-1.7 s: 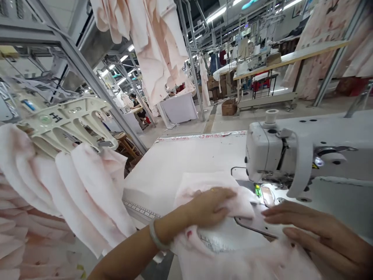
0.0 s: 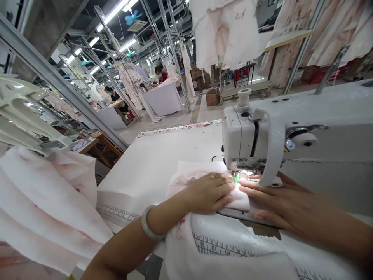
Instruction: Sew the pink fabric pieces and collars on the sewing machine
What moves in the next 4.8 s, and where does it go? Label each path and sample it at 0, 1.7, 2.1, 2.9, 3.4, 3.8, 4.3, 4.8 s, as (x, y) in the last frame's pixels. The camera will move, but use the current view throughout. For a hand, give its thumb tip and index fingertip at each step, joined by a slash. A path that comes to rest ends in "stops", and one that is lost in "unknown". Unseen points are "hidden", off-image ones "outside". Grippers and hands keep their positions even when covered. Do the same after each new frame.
small curved pink collar piece: (189, 214) (187, 216) (187, 216) (186, 216) (190, 218) (206, 209) (201, 215) (199, 209)
left hand: (233, 200)/(234, 192) (228, 191)/(238, 191) (226, 196)/(237, 197) (225, 185)/(233, 182) (219, 177)/(227, 175) (213, 173)/(215, 167) (220, 192)/(219, 184) (227, 196)/(236, 188)
right hand: (252, 213)/(234, 190) (251, 207)/(233, 189) (254, 211)/(231, 192) (252, 209)/(242, 196) (257, 276)/(257, 260) (246, 206)/(244, 193) (242, 224)/(223, 207) (245, 207)/(235, 193)

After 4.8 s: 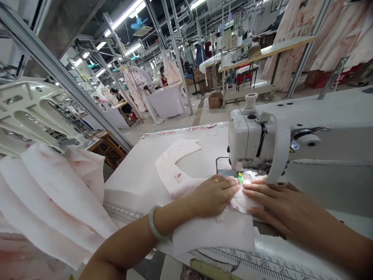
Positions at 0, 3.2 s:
small curved pink collar piece: (204, 208) (217, 226)
left hand: (232, 197)/(240, 189) (208, 254)/(201, 250)
right hand: (249, 207)/(239, 194) (240, 225)/(230, 208)

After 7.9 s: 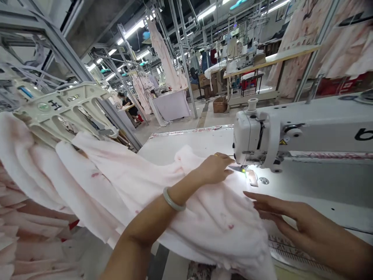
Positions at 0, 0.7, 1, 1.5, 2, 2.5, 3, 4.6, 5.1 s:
large pink printed garment panel: (186, 202) (189, 196) (186, 190) (187, 191) (187, 192) (189, 190) (187, 191) (179, 177) (173, 183)
left hand: (231, 171)/(234, 166) (239, 174)/(235, 177) (237, 182)/(234, 184) (236, 182)/(236, 183) (239, 182)/(237, 182) (237, 174)/(235, 178) (236, 175)/(236, 174) (246, 192)/(247, 187) (233, 198)/(237, 190)
right hand: (261, 209)/(243, 194) (256, 199)/(244, 195) (265, 203)/(244, 203) (255, 197)/(241, 189) (254, 194)/(240, 185) (258, 188)/(248, 187) (260, 189)/(244, 181) unknown

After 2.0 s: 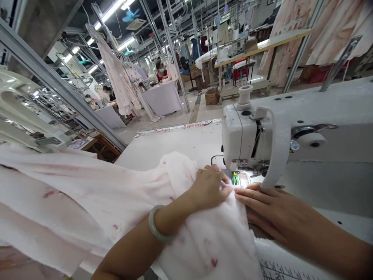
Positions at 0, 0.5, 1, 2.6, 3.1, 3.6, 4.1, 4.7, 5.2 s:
large pink printed garment panel: (169, 206) (172, 203) (169, 204) (162, 185) (157, 191) (158, 191) (159, 191) (161, 194) (165, 192)
left hand: (229, 188)/(227, 188) (227, 178)/(225, 183) (226, 179)/(227, 178) (238, 200)/(238, 193) (224, 204)/(228, 195) (221, 179)/(217, 183) (220, 189)/(224, 185) (230, 203)/(228, 208) (236, 200)/(232, 210)
right hand: (246, 209)/(230, 196) (251, 200)/(240, 197) (253, 203)/(234, 192) unknown

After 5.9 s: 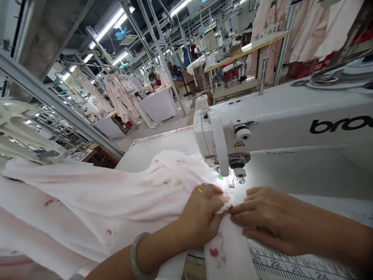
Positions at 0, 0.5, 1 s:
left hand: (223, 211)/(231, 209) (226, 215)/(229, 203) (218, 190)/(223, 187)
right hand: (240, 227)/(240, 235) (234, 201)/(225, 203) (234, 195)/(219, 182)

